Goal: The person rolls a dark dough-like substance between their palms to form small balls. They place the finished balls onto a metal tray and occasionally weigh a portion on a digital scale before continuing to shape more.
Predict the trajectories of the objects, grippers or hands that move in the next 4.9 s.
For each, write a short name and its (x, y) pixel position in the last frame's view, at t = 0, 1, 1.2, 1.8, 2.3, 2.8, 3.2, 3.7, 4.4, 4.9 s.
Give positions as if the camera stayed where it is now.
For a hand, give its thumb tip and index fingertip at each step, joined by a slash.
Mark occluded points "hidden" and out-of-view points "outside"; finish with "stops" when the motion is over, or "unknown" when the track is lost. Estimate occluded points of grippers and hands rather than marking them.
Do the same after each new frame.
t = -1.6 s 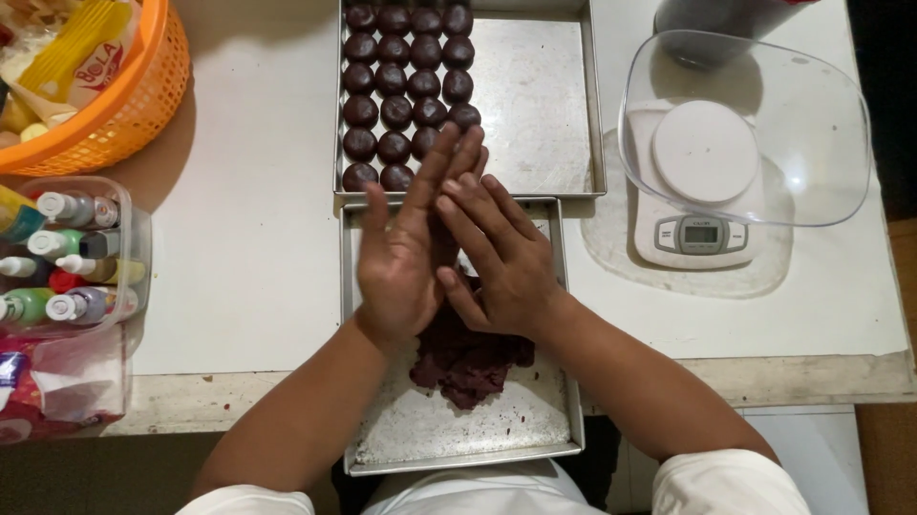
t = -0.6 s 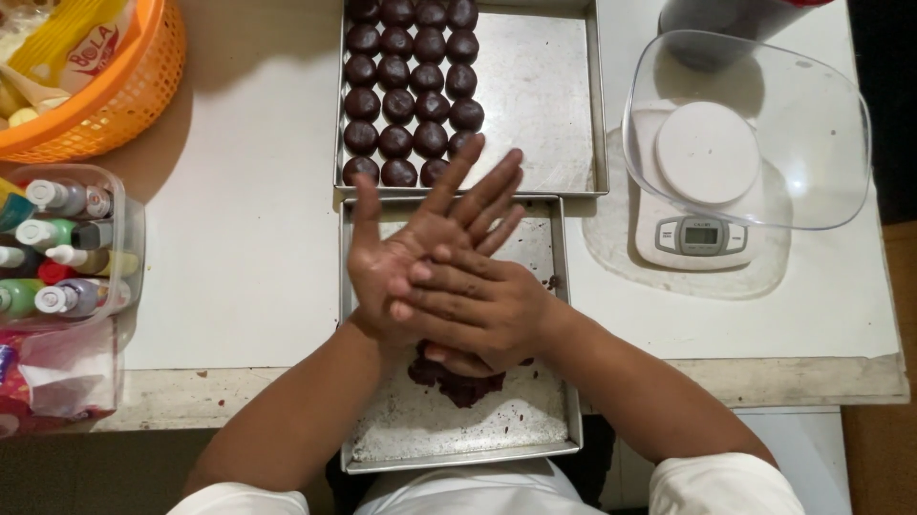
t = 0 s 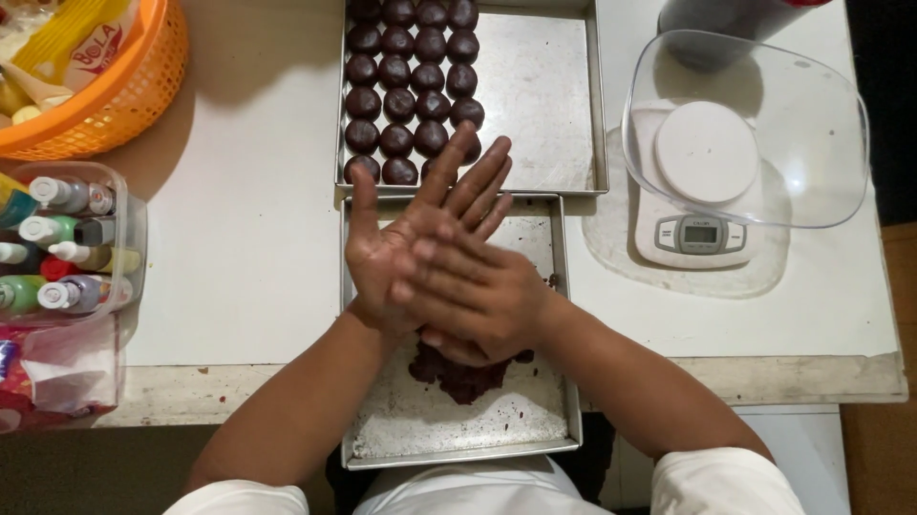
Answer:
small dark dough ball: hidden hidden (449, 217) hidden hidden (444, 216) (452, 203) (409, 264) (457, 230) (411, 268)
left hand: (345, 167)/(462, 123) (336, 173)/(449, 120) (347, 175)/(458, 121) (340, 175)/(455, 118) (376, 172)/(494, 146) (328, 171)/(449, 111) (339, 166)/(455, 110) (326, 171)/(439, 113) (364, 163)/(467, 122) (332, 171)/(456, 122)
right hand: (425, 326)/(407, 277) (428, 330)/(405, 279) (457, 286)/(445, 228) (456, 315)/(433, 272) (437, 320)/(415, 265) (449, 301)/(438, 245) (446, 275)/(451, 215) (423, 340)/(397, 305) (436, 282)/(424, 227) (430, 343)/(401, 302)

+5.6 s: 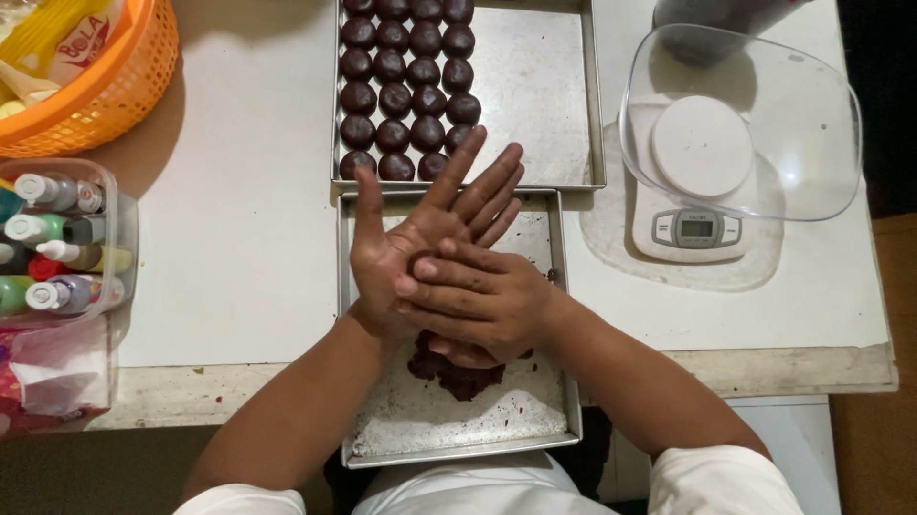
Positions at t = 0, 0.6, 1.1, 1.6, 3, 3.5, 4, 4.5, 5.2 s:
small dark dough ball: (423, 265) hidden hidden hidden (428, 203) (398, 262) (427, 202) (401, 258) (399, 249)
left hand: (352, 161)/(476, 127) (349, 160)/(455, 109) (367, 154)/(469, 122) (316, 166)/(430, 109) (310, 166)/(421, 99) (305, 162)/(418, 103) (309, 165)/(422, 98) (304, 168)/(418, 103) (295, 165)/(411, 99)
right hand: (430, 334)/(404, 296) (454, 270)/(445, 213) (428, 313)/(407, 261) (426, 293)/(414, 235) (429, 276)/(429, 209) (413, 335)/(383, 298) (425, 278)/(429, 211) (418, 332)/(394, 290) (419, 321)/(394, 283)

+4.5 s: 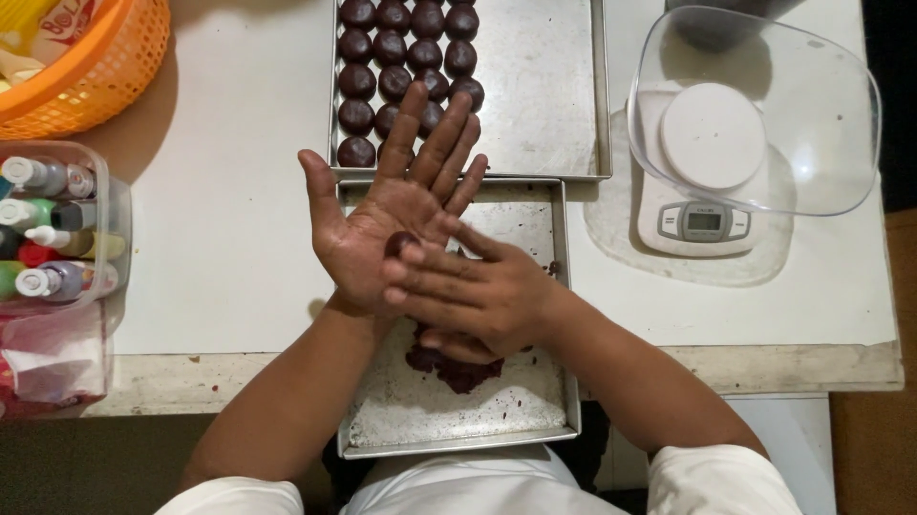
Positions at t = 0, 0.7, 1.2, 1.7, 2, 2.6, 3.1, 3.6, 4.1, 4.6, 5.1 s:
small dark dough ball: (401, 248) (400, 239) (423, 200) (418, 245) (416, 244) (409, 238) (403, 232) (422, 195) (399, 245) (414, 192) (414, 216)
left hand: (301, 154)/(419, 87) (293, 151)/(412, 83) (310, 156)/(428, 90) (327, 157)/(454, 102) (326, 153)/(452, 100) (312, 157)/(434, 91) (308, 155)/(431, 91) (310, 157)/(429, 89) (311, 156)/(434, 98) (302, 155)/(423, 86) (282, 159)/(389, 82)
right hand: (419, 324)/(394, 281) (420, 312)/(394, 274) (423, 269)/(424, 203) (428, 318)/(401, 276) (416, 331)/(393, 279) (419, 299)/(417, 224) (413, 319)/(396, 267) (427, 272)/(430, 205) (414, 323)/(390, 277) (426, 269)/(425, 205) (439, 247)/(421, 209)

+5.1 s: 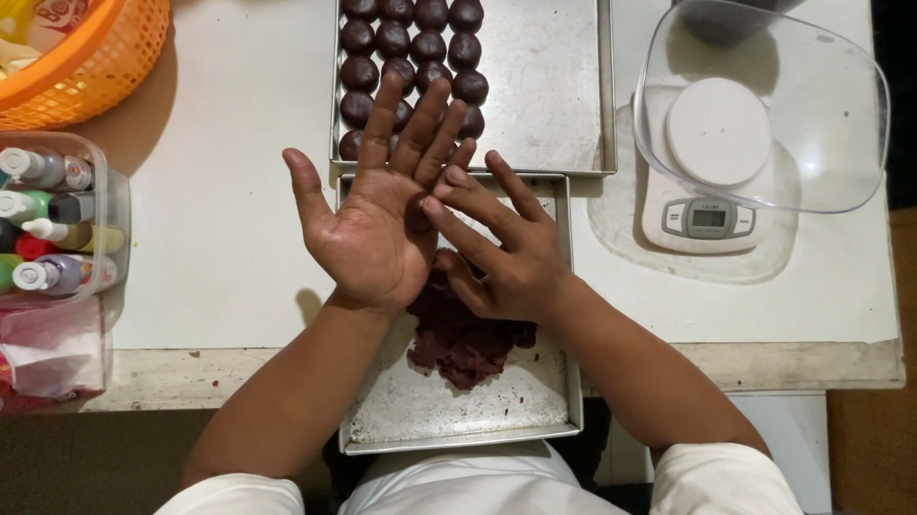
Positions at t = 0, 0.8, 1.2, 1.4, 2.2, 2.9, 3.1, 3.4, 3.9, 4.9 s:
left hand: (287, 156)/(396, 77) (286, 157)/(394, 79) (287, 156)/(393, 81) (283, 159)/(391, 81) (278, 158)/(385, 82) (286, 156)/(401, 86) (283, 153)/(397, 86) (284, 154)/(394, 88) (311, 140)/(428, 90) (286, 145)/(394, 79)
right hand: (446, 246)/(429, 207) (443, 253)/(424, 216) (436, 262)/(422, 208) (423, 292)/(403, 239) (423, 282)/(410, 213) (424, 279)/(411, 208) (418, 315)/(393, 252) (416, 330)/(392, 259) (432, 286)/(415, 224) (418, 305)/(395, 246)

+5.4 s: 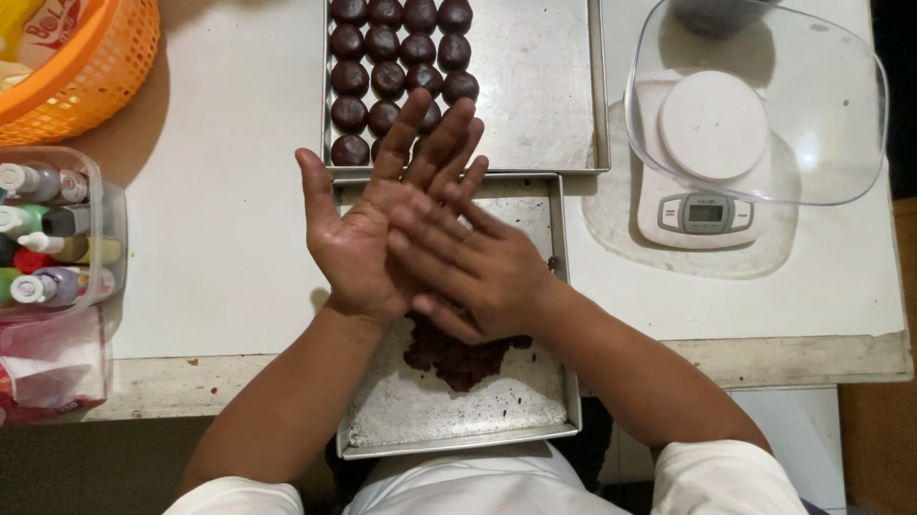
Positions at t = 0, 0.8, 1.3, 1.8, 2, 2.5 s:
left hand: (295, 151)/(415, 92) (299, 152)/(412, 101) (305, 146)/(418, 108) (309, 155)/(437, 114) (304, 152)/(419, 111) (303, 153)/(426, 112)
right hand: (411, 304)/(391, 249) (416, 271)/(404, 214) (405, 285)/(387, 228) (410, 291)/(382, 241) (422, 290)/(404, 237) (424, 290)/(407, 231)

